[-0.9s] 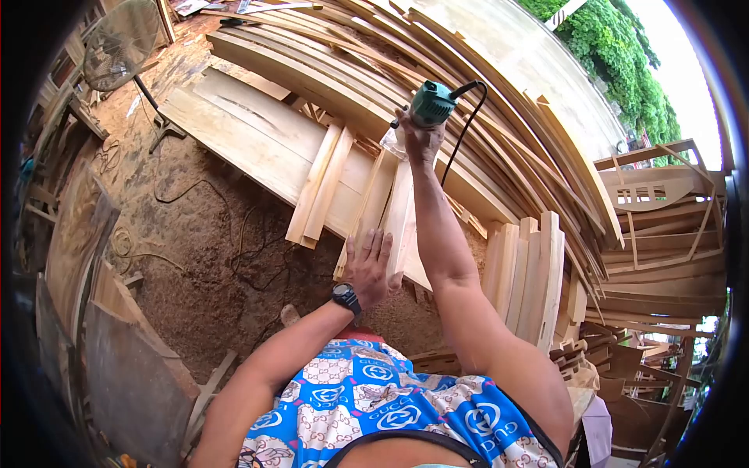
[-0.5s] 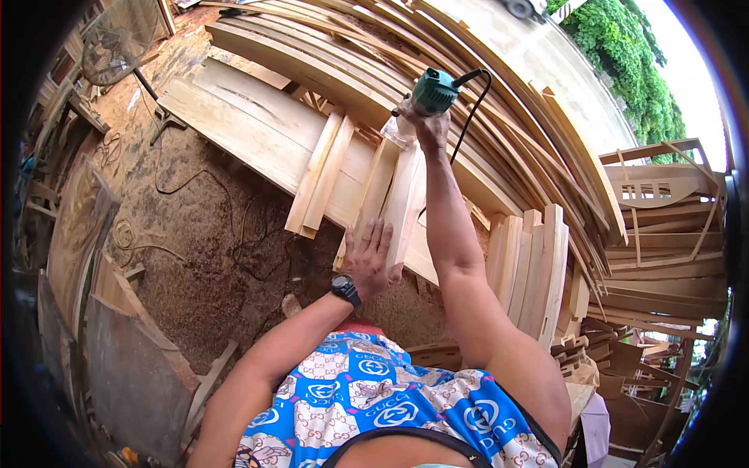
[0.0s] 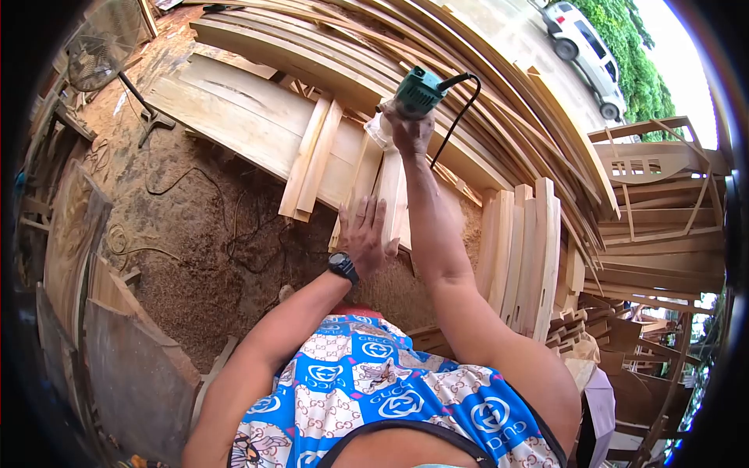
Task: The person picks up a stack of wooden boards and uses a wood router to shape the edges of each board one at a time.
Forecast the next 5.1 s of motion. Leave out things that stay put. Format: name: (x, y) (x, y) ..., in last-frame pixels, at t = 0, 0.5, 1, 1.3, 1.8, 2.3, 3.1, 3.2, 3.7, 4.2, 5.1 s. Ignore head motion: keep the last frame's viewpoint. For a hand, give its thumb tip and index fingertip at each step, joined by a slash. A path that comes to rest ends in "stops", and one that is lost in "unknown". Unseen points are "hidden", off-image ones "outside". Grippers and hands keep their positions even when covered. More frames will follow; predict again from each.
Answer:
teal handheld wood router: (413, 98) (411, 135) (414, 71) (415, 93) (407, 148) (405, 157) (400, 249) (412, 280) (478, 304) (475, 267) (445, 255)
short pale wooden board: (362, 184) (362, 184) (362, 184) (362, 184) (362, 184) (362, 184) (360, 186) (363, 182) (373, 161) (368, 167) (368, 167)
left hand: (392, 238)/(381, 198) (393, 234)/(376, 196) (393, 236)/(376, 197) (394, 235)/(377, 197) (375, 209)/(346, 174) (392, 143)/(401, 141) (392, 168)/(397, 142) (394, 169)/(397, 142) (390, 166)/(372, 136) (312, 159)/(302, 136) (377, 179)/(384, 151)
right hand: (382, 105)/(404, 96) (376, 135)/(399, 124) (387, 73)/(412, 64) (385, 96)/(407, 87) (373, 151)/(393, 141) (368, 162)/(391, 149) (362, 252)/(385, 238) (374, 278)/(399, 263) (454, 298)/(482, 284) (451, 269)/(470, 255) (413, 257)/(435, 242)

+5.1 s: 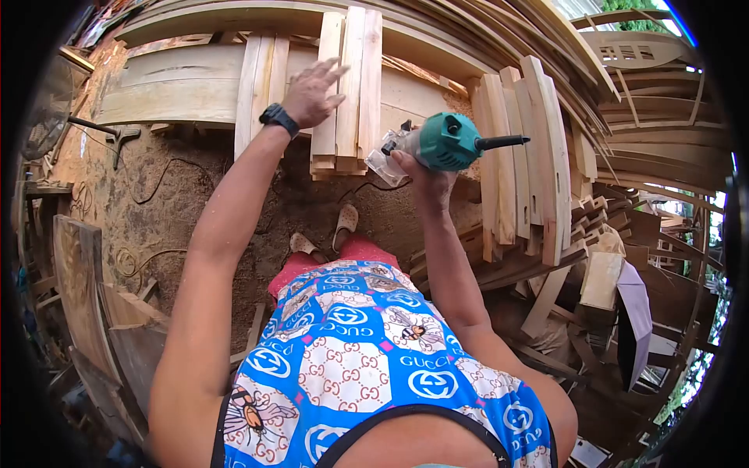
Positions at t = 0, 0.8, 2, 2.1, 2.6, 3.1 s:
teal handheld wood router: (433, 144) (412, 123) outside outside outside (493, 56)
left hand: (338, 88)/(338, 59) (352, 103)/(356, 77) (345, 104)/(317, 64) (344, 103)/(317, 63) (377, 105)/(357, 59) (380, 105)/(376, 65)
right hand: (397, 154)/(417, 132) (375, 132)/(392, 120) (381, 0)/outside outside outside (464, 53)/(480, 50)

